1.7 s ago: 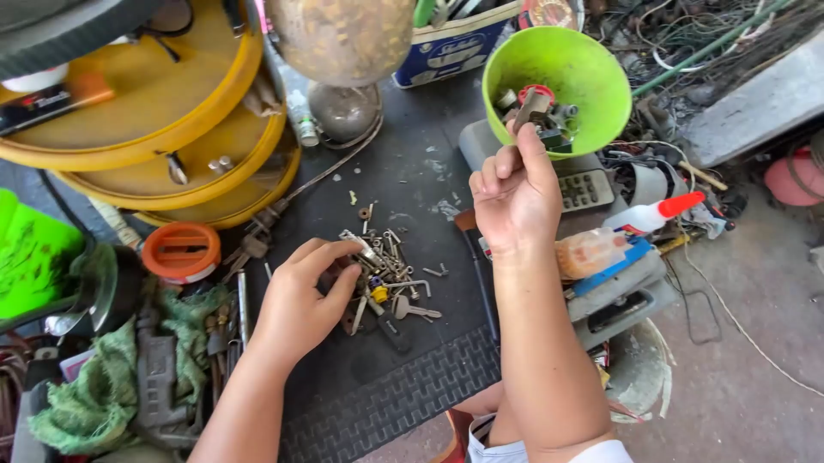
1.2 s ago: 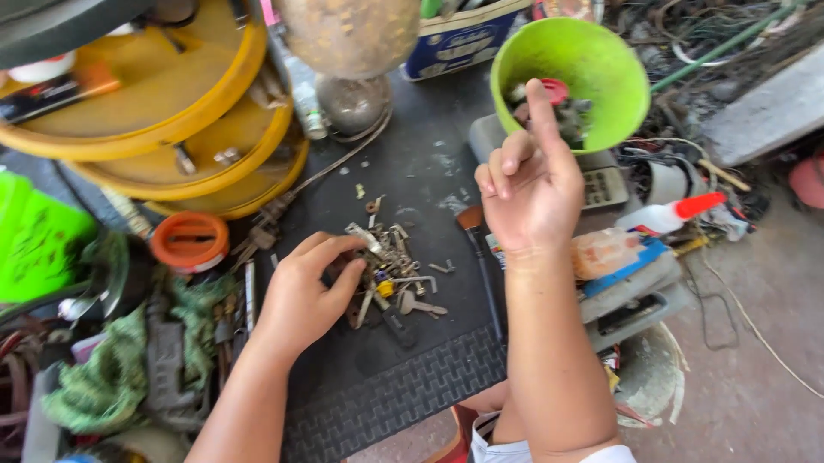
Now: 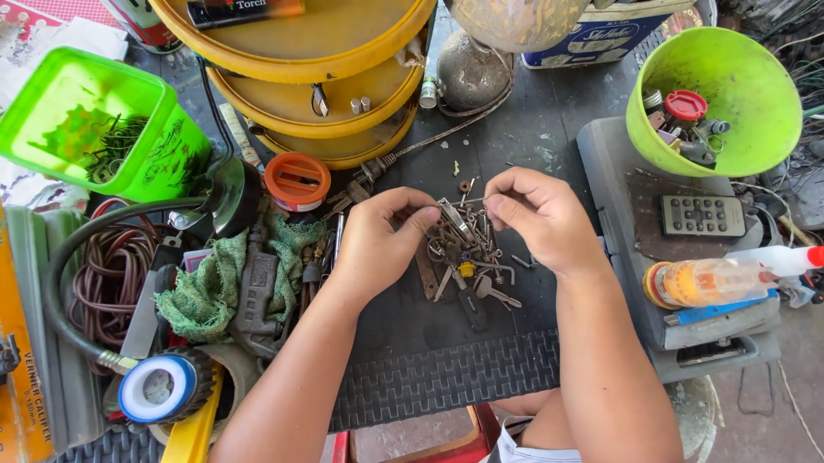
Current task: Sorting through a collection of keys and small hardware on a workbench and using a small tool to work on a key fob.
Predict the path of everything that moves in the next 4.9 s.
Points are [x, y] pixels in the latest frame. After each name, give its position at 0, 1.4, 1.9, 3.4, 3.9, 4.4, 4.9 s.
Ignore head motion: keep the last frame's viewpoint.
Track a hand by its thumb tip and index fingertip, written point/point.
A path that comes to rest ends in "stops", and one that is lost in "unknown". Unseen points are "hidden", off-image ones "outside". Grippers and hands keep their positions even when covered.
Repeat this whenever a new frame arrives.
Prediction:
thin reddish wire piece: [474, 199] outside [673, 453] stops
metal key ring: hidden hidden hidden [469, 199] [465, 222] [451, 208] [456, 219]
left hand: [433, 206]/[440, 204] [428, 233]/[432, 215] [418, 235]/[418, 215] [450, 223]/[452, 195] [463, 225]/[461, 201] [452, 216]/[454, 215] [448, 212]/[453, 211]
right hand: [492, 196]/[482, 204] outside outside [478, 198]/[468, 196] [458, 221]/[452, 225] [460, 248]/[451, 196] [452, 245]/[447, 210]

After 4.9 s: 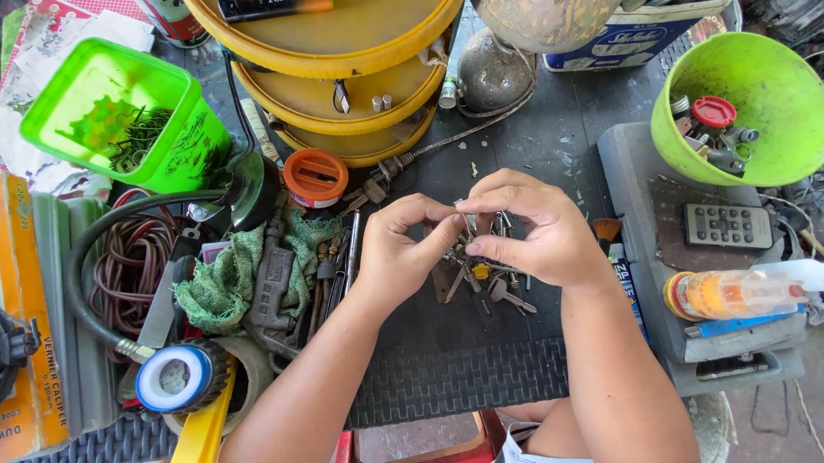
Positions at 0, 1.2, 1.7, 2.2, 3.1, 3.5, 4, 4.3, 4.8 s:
metal key ring: [467, 221] [463, 217] [463, 215] [469, 210] [491, 201] hidden hidden hidden hidden
left hand: [460, 214]/[465, 213] [467, 236]/[460, 204] [464, 232]/[460, 203] [447, 223]/[456, 194] [451, 220]/[462, 199] [474, 245]/[484, 224] [453, 246]/[456, 234] [479, 257]/[477, 242] [456, 214]/[467, 198]
right hand: [463, 248]/[459, 212] [464, 236]/[462, 206] [464, 236]/[462, 205] [473, 234]/[467, 198] [489, 225]/[489, 182] outside outside [734, 462]/[730, 443] [492, 201]/[478, 190]

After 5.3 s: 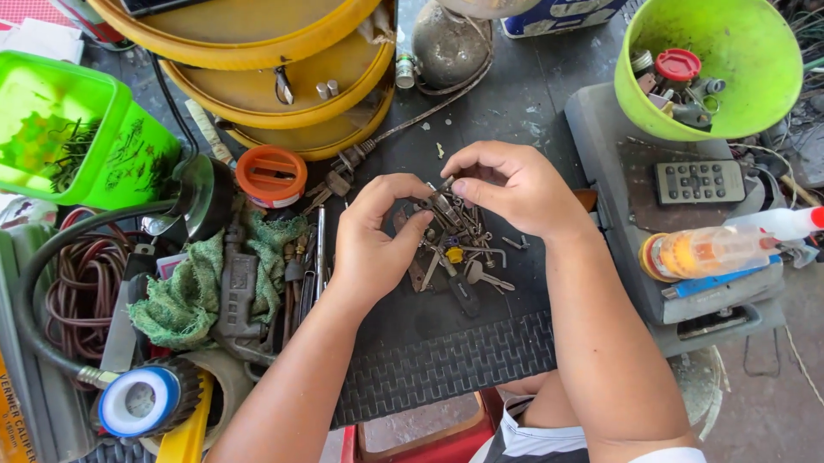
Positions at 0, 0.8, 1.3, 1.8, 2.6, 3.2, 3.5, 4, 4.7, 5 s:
silver nail clipper: [445, 208] [445, 208] [445, 208] [445, 208] [444, 187] [443, 196] [447, 192] [482, 147] [409, 178] [427, 71]
small metal fitting: [449, 184] [456, 201] [549, 80] hidden hidden hidden hidden hidden hidden hidden
left hand: [424, 209]/[428, 187] [422, 199]/[425, 180] [415, 197]/[419, 176] [419, 210]/[426, 206] [420, 207]/[417, 191] [444, 218]/[439, 203] [441, 214]/[430, 203] [424, 203]/[428, 198] [401, 184]/[400, 160] [400, 178]/[403, 163]
right hand: [458, 182]/[444, 171] [466, 201]/[457, 200] [576, 104]/[546, 120] [555, 110]/[536, 101] [450, 201]/[443, 185] [443, 203]/[438, 193] [443, 204]/[431, 193] [482, 153]/[476, 148] [441, 183]/[429, 170] [445, 104]/[453, 97]

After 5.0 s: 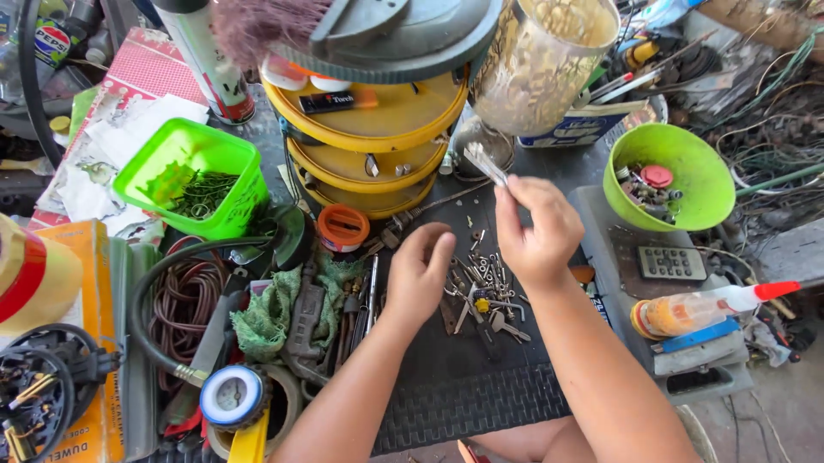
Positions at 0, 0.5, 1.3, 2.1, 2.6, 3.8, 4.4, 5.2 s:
handful of rusty nuts and washers: hidden hidden hidden hidden [523, 221] [532, 230] [526, 248] [532, 276]
left hand: [450, 235]/[449, 226] [465, 252]/[457, 240] [443, 265]/[455, 249] [463, 256]/[467, 246] [446, 251]/[455, 240] [444, 274]/[465, 267] [459, 298]/[462, 288] [443, 278]/[453, 275]
right hand: [498, 185]/[505, 182] [440, 86]/[444, 94] [498, 249]/[487, 232] [483, 260]/[468, 245] [519, 230]/[509, 215] [551, 205]/[525, 219] [503, 249]/[498, 249] [526, 280]/[516, 274]

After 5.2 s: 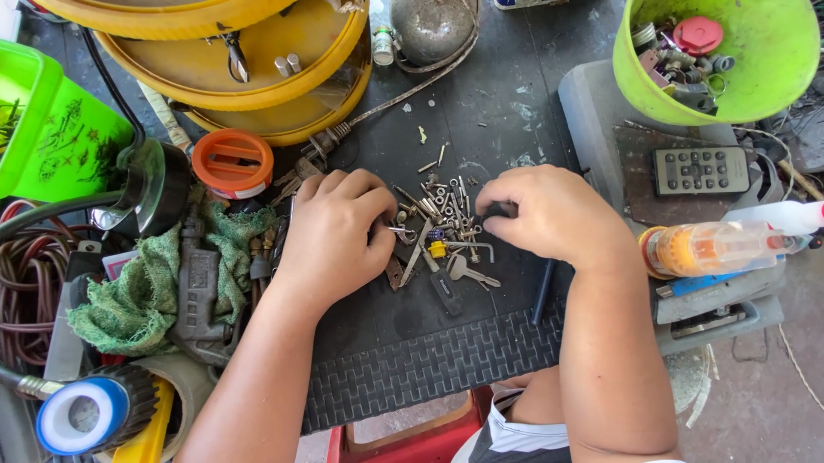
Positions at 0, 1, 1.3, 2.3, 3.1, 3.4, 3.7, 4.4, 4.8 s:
handful of rusty nuts and washers: [500, 210] [493, 212] [500, 184] hidden [455, 193] [454, 191] [466, 194] [495, 202] [473, 207]
left hand: [377, 223]/[392, 217] [369, 211]/[387, 203] [384, 206]/[397, 195] [431, 219]/[436, 209] [412, 209]/[417, 197] [394, 174]/[405, 157] [388, 185]/[411, 178] [443, 220]/[448, 207] [445, 217]/[446, 209]
right hand: [491, 216]/[478, 207] [483, 214]/[479, 212] [491, 196]/[479, 182] [472, 163]/[457, 164] [433, 206]/[433, 197] [437, 194]/[438, 196] [456, 163]/[444, 166] [477, 203]/[468, 209] [466, 211]/[463, 207]

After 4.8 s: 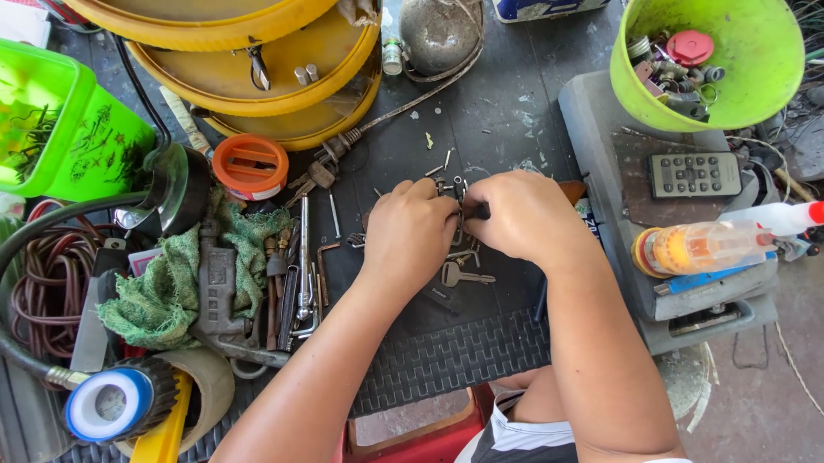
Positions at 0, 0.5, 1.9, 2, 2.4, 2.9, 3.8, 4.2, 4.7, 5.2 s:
handful of rusty nuts and washers: [478, 210] hidden [588, 107] [628, 72] hidden hidden hidden hidden hidden hidden
left hand: [450, 219]/[451, 211] [424, 182]/[432, 180] [381, 182]/[412, 173] [390, 187]/[411, 173] [422, 225]/[441, 201] [421, 221]/[437, 200] [376, 179]/[383, 172] [368, 174]/[369, 167] [399, 219]/[411, 208] [437, 239]/[434, 228]
right hand: [471, 213]/[468, 209] [467, 174]/[457, 177] [577, 120]/[586, 89] [618, 96]/[640, 57] outside [715, 52]/[661, 56] [459, 184]/[445, 172] [455, 183]/[441, 169] [504, 167]/[496, 136] [463, 265]/[457, 260]

